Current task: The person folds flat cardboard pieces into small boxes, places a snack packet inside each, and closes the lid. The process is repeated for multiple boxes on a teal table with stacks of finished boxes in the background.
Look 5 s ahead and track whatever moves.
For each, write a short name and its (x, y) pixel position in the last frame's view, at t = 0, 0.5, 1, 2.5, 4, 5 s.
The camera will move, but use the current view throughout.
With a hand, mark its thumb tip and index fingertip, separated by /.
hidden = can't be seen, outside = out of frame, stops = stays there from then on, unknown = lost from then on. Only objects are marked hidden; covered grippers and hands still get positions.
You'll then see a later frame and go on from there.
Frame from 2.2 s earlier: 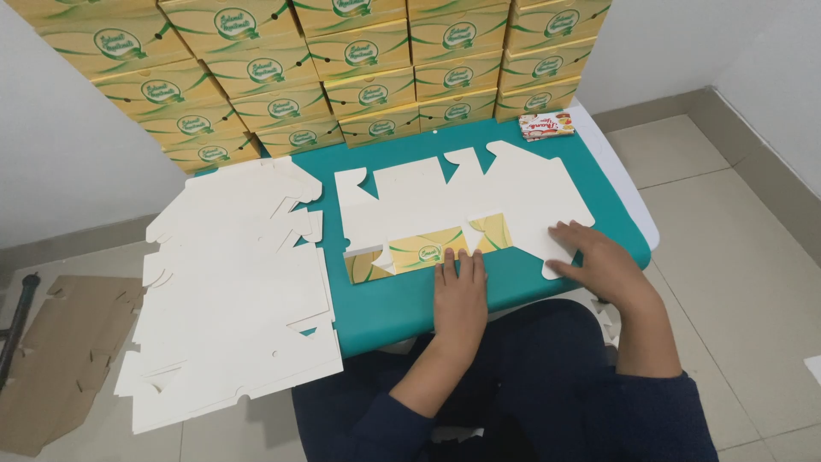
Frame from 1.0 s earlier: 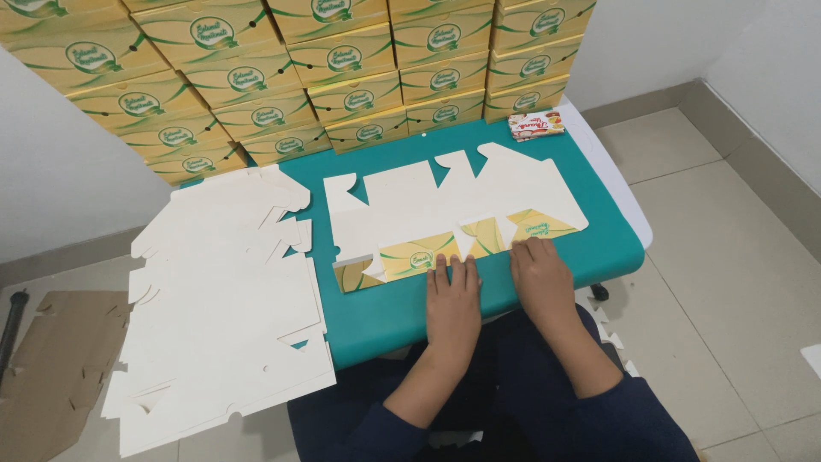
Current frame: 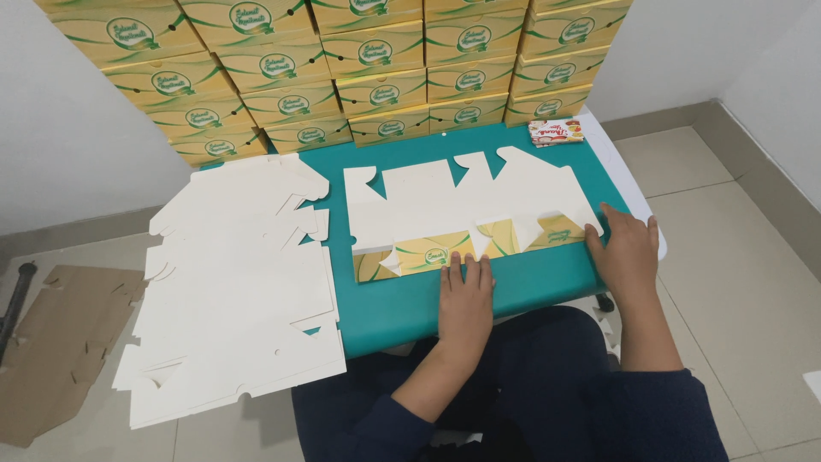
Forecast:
yellow and white cardboard snack box: (467, 212) (465, 234) (507, 245) (484, 261) (500, 235) (504, 239)
left hand: (497, 282)/(482, 261) (483, 305)/(447, 276) (467, 356)/(474, 340) (426, 377)/(420, 374) (397, 311)/(391, 284) (403, 304)/(401, 282)
right hand: (589, 227)/(602, 209) (577, 328)/(561, 316) (487, 368)/(491, 367) (536, 345)/(521, 336) (429, 266)/(427, 247) (450, 278)/(445, 279)

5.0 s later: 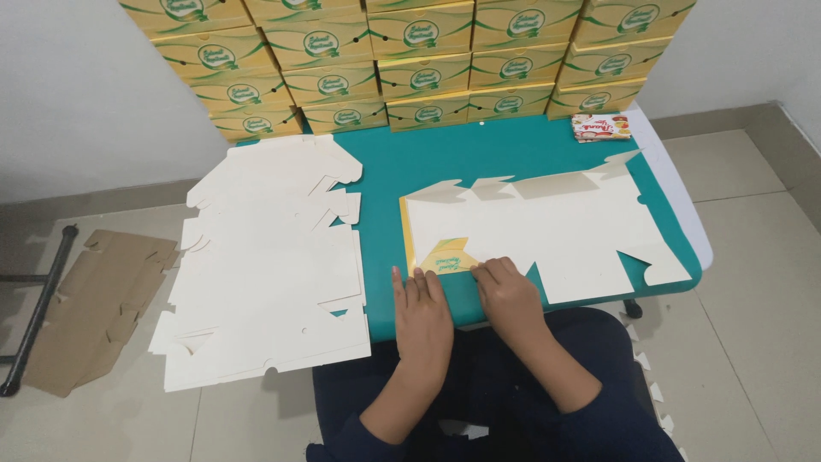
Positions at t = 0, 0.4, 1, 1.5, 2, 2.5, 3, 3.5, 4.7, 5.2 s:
left hand: (430, 293)/(429, 270) (436, 294)/(431, 274) (447, 297)/(434, 284) (443, 306)/(434, 283) (448, 301)/(434, 283) (448, 303)/(434, 283) (448, 302)/(433, 285) (463, 321)/(436, 281) (554, 313)/(537, 252) (551, 312)/(535, 254)
right hand: (479, 270)/(474, 270) (437, 279)/(435, 278) (511, 318)/(495, 282) (505, 246)/(513, 221) (512, 288)/(495, 257) (504, 285)/(494, 260) (495, 272)/(497, 261) (498, 274)/(501, 258) (549, 243)/(566, 220) (577, 260)/(579, 255)

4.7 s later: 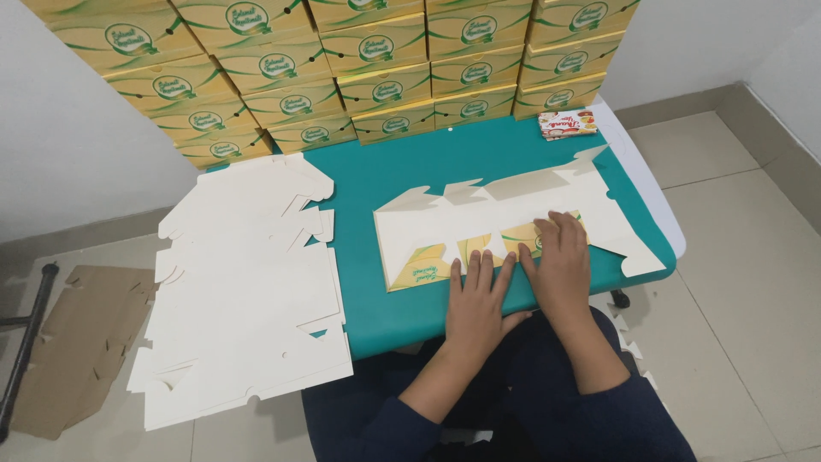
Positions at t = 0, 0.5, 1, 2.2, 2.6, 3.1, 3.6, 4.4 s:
yellow and white cardboard snack box: (511, 228) (504, 227) (505, 226) (498, 225) (473, 211) (439, 179) (441, 178) (430, 179)
left hand: (532, 315)/(511, 255) (530, 313)/(509, 256) (531, 315)/(509, 259) (530, 314)/(511, 254) (510, 289)/(471, 230) (474, 210)/(449, 170) (488, 200)/(488, 193) (490, 203)/(487, 200)
right hand: (523, 244)/(537, 221) (552, 259)/(552, 254) (564, 254)/(566, 235) (625, 228)/(634, 219) (592, 231)/(591, 223) (531, 193)/(521, 175) (530, 186)/(526, 181) (509, 199)/(503, 186)

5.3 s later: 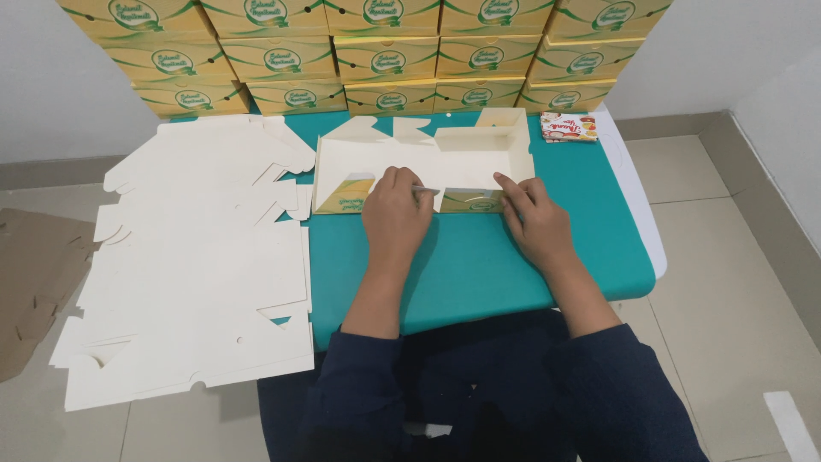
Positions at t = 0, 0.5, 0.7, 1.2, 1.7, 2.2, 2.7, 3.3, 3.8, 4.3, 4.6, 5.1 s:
yellow and white cardboard snack box: (426, 164) (444, 154) (448, 151) (445, 153) (473, 143) (498, 164) (478, 141) (498, 141) (499, 141) (497, 140) stops
left hand: (416, 191)/(416, 193) (460, 200)/(477, 176) (464, 189)/(472, 183) (470, 188)/(475, 184) (492, 199)/(493, 197) (479, 208)/(475, 217) (504, 226)/(494, 184) (470, 207)/(480, 187) (475, 211)/(484, 188) (470, 204)/(463, 207) (460, 200)/(454, 204) (482, 212)/(476, 206)
right hand: (507, 199)/(496, 180) (503, 204)/(499, 195) (503, 205)/(498, 196) (502, 204)/(498, 196) (502, 204)/(499, 198) (590, 178)/(569, 165) (487, 227)/(499, 183) (516, 192)/(515, 187) (505, 197)/(502, 187) (494, 210)/(493, 199) stops

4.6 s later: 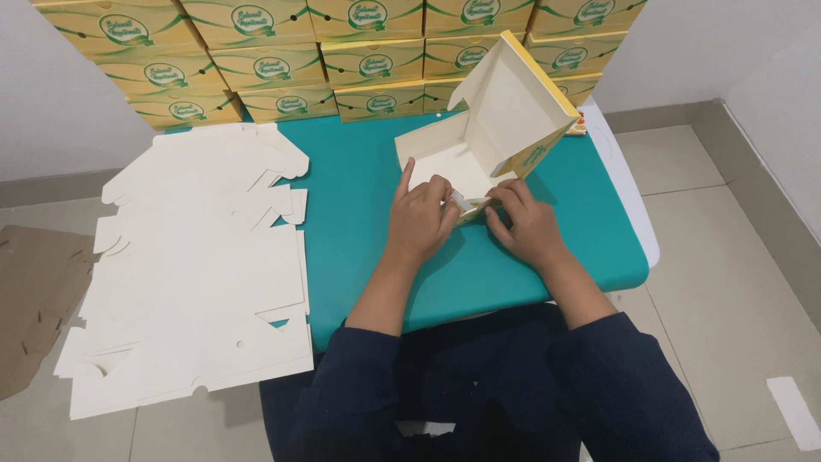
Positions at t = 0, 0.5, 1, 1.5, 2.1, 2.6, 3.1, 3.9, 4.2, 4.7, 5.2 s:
yellow and white cardboard snack box: (481, 139) (480, 140) (477, 150) (463, 189) (456, 192) (453, 173) (454, 172) (455, 173) (457, 171) (453, 174) (449, 175)
red and white thank-you card: (559, 122) (559, 122) (559, 122) (559, 122) (559, 122) (557, 117) (557, 117) (577, 93) (451, 165) (445, 200) (445, 200)
left hand: (451, 198)/(446, 202) (474, 210)/(467, 204) (397, 170)/(400, 157) (420, 192)/(412, 154) (403, 170)/(403, 141) (399, 154)/(410, 160) (400, 149)/(411, 166) (403, 152)/(412, 151) (402, 153)/(408, 147) (398, 162)/(408, 142) (392, 163)/(383, 122)
right hand: (484, 209)/(488, 196) (484, 209)/(485, 196) (515, 195)/(503, 195) (506, 192)/(498, 200) (563, 141)/(558, 128) (564, 137)/(565, 131) (565, 136)/(562, 128) (590, 108)/(589, 107) (484, 181)/(477, 159) (462, 195)/(454, 184) (507, 132)/(495, 106)

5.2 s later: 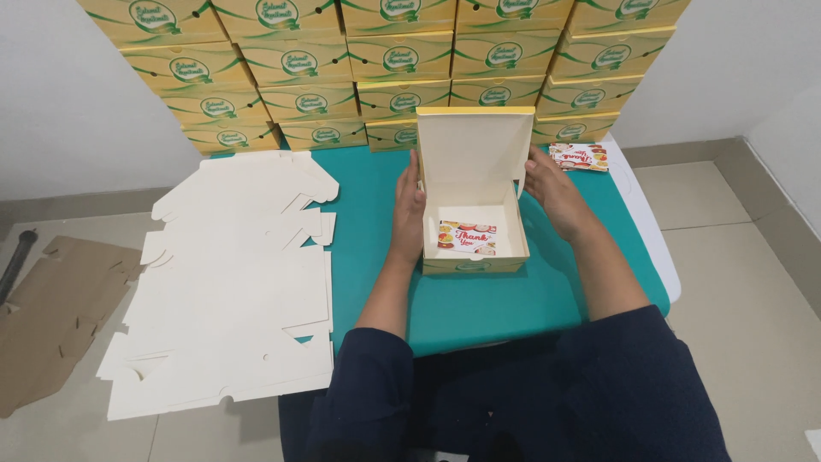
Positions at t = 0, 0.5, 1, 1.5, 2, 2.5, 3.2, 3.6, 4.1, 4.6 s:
yellow and white cardboard snack box: (472, 203) (478, 207) (478, 207) (478, 212) (480, 199) (479, 197) (484, 188) stops
left hand: (420, 190)/(411, 152) (432, 192)/(419, 157) (431, 196)/(420, 158) (426, 206)/(422, 162) (425, 203)/(434, 165) (434, 195)/(428, 163) (438, 207)/(435, 170) (433, 195)/(424, 169) (447, 200)/(440, 167) (443, 198)/(430, 171)
right hand: (530, 164)/(518, 140) (529, 195)/(526, 151) (533, 197)/(528, 156) (531, 202)/(529, 159) (550, 199)/(517, 168) (529, 196)/(523, 161) (526, 196)/(529, 160) (541, 191)/(547, 158) (531, 193)/(539, 158) (524, 198)/(526, 160)

